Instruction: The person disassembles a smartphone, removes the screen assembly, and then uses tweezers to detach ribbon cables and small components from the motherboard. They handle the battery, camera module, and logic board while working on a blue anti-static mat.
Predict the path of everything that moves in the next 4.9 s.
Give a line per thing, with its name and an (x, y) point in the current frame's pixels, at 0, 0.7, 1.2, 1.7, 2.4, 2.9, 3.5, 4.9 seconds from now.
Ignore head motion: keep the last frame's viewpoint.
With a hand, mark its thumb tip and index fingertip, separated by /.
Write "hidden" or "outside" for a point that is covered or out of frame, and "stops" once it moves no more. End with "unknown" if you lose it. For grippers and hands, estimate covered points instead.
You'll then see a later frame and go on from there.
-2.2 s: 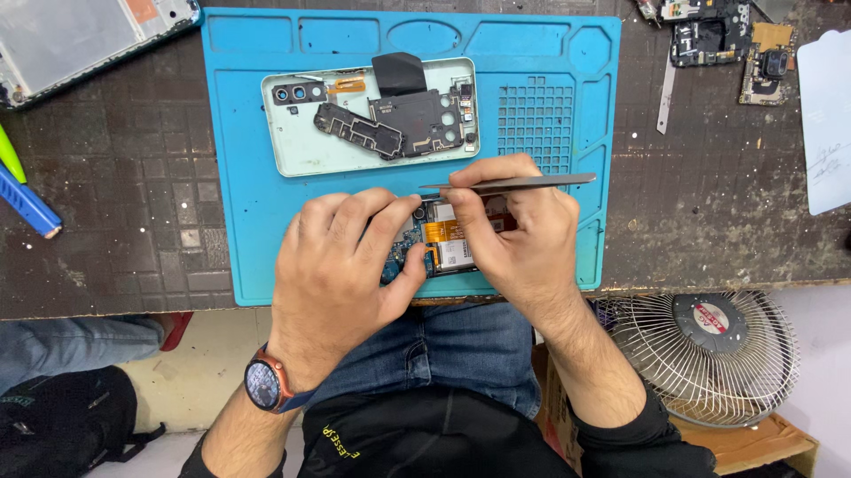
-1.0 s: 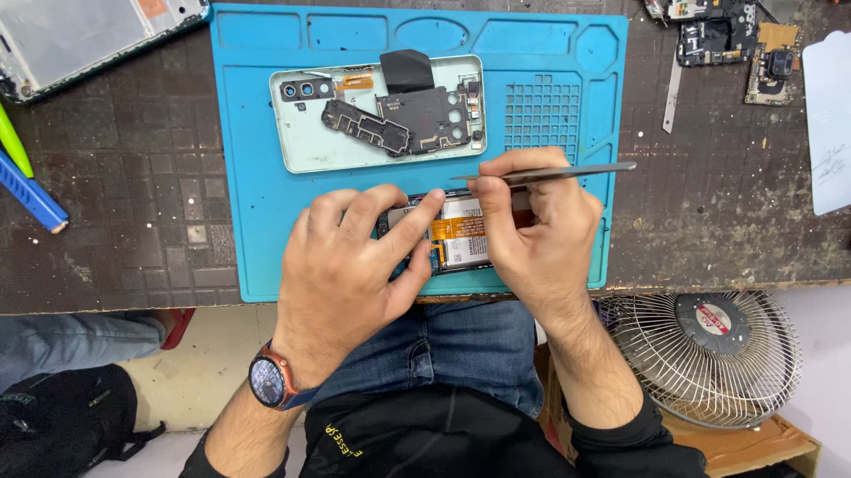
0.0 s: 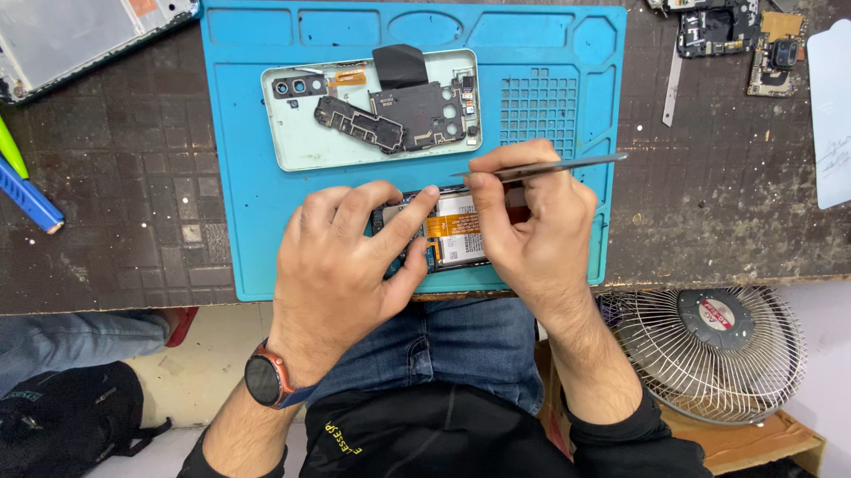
metal tweezers: (540, 166) (593, 181) (677, 228) (675, 221) (678, 211) (709, 222) (627, 144) (646, 150)
left hand: (417, 242)/(430, 193) (414, 243)/(428, 195) (409, 245)/(404, 199) (415, 244)/(406, 207) (413, 239)/(399, 201) (397, 243)/(402, 200) (390, 252)/(393, 200) (419, 277)/(390, 200)
right hand: (479, 170)/(487, 168) (517, 175)/(523, 169) (640, 221)/(622, 206) (633, 215)/(618, 200) (643, 211)/(610, 200) (680, 224)/(631, 207) (621, 177)/(633, 184) (465, 119)/(464, 79)

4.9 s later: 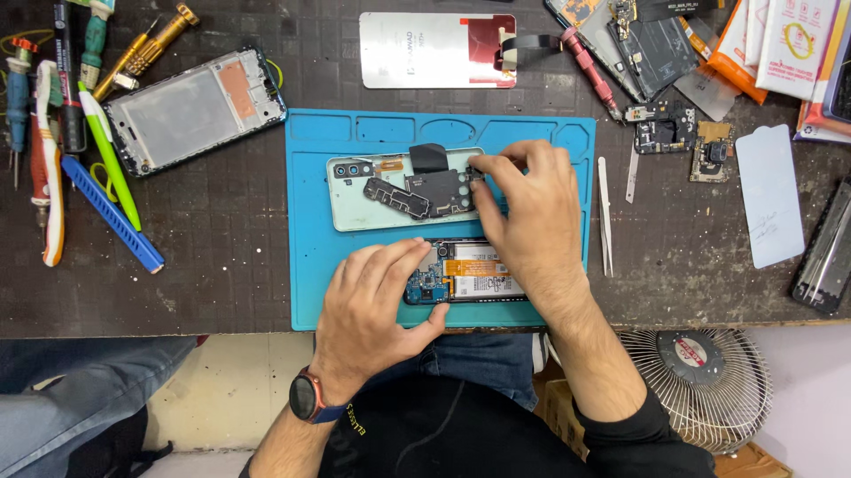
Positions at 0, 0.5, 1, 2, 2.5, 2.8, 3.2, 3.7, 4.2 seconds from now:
small camera module: (475, 174) (477, 173) (488, 171) (523, 233) (523, 240) (510, 230) (469, 216) (469, 225) (467, 224)
left hand: (440, 305)/(422, 244) (439, 302)/(421, 243) (439, 303)/(419, 243) (523, 251)/(514, 215) (511, 240)/(505, 233) (466, 209)/(460, 194) (472, 233)/(465, 204) (464, 229)/(465, 211) (459, 232)/(461, 213)
right hand: (478, 186)/(478, 158) (479, 188)/(484, 165) (486, 181)/(493, 161) (537, 237)/(536, 209) (537, 241)/(534, 217) (527, 231)/(522, 215) (484, 222)/(483, 209) (485, 228)/(479, 215) (477, 233)/(480, 213)

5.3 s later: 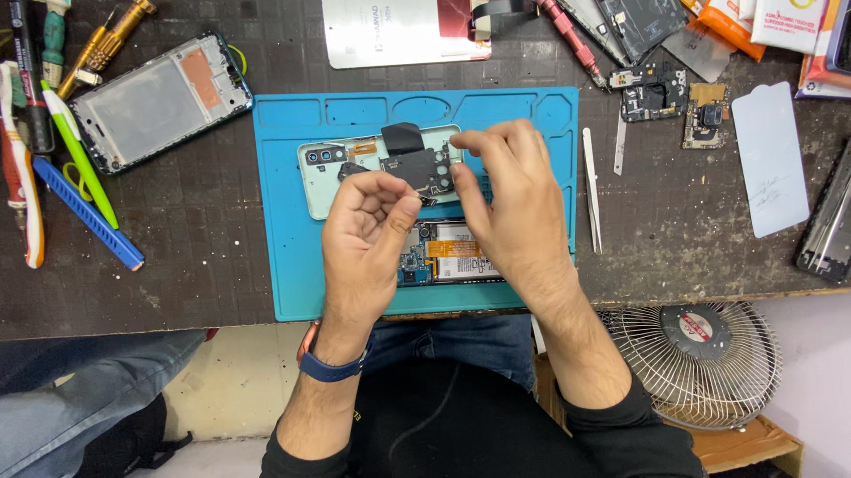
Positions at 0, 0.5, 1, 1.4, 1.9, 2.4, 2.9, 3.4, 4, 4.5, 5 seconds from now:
small camera module: (424, 199) (429, 208) (419, 219) (388, 238) (410, 252) (413, 260) (416, 263) (448, 252) (532, 198) stops
left hand: (414, 203)/(403, 186) (422, 213)/(411, 194) (411, 222)/(400, 205) (384, 243)/(377, 198) (399, 256)/(395, 220) (400, 262)/(398, 231) (405, 264)/(402, 236) (395, 262)/(392, 242) (413, 301)/(378, 221) (411, 292)/(386, 217) (410, 295)/(388, 214)
right hand: (455, 168)/(459, 147) (443, 206)/(443, 201) (466, 176)/(467, 187) (451, 191)/(451, 160) (421, 261)/(422, 242) (417, 272)/(419, 248) (420, 274)/(420, 250) (450, 261)/(451, 239) (539, 219)/(544, 210) (486, 245)/(488, 230) (586, 212)/(609, 200)

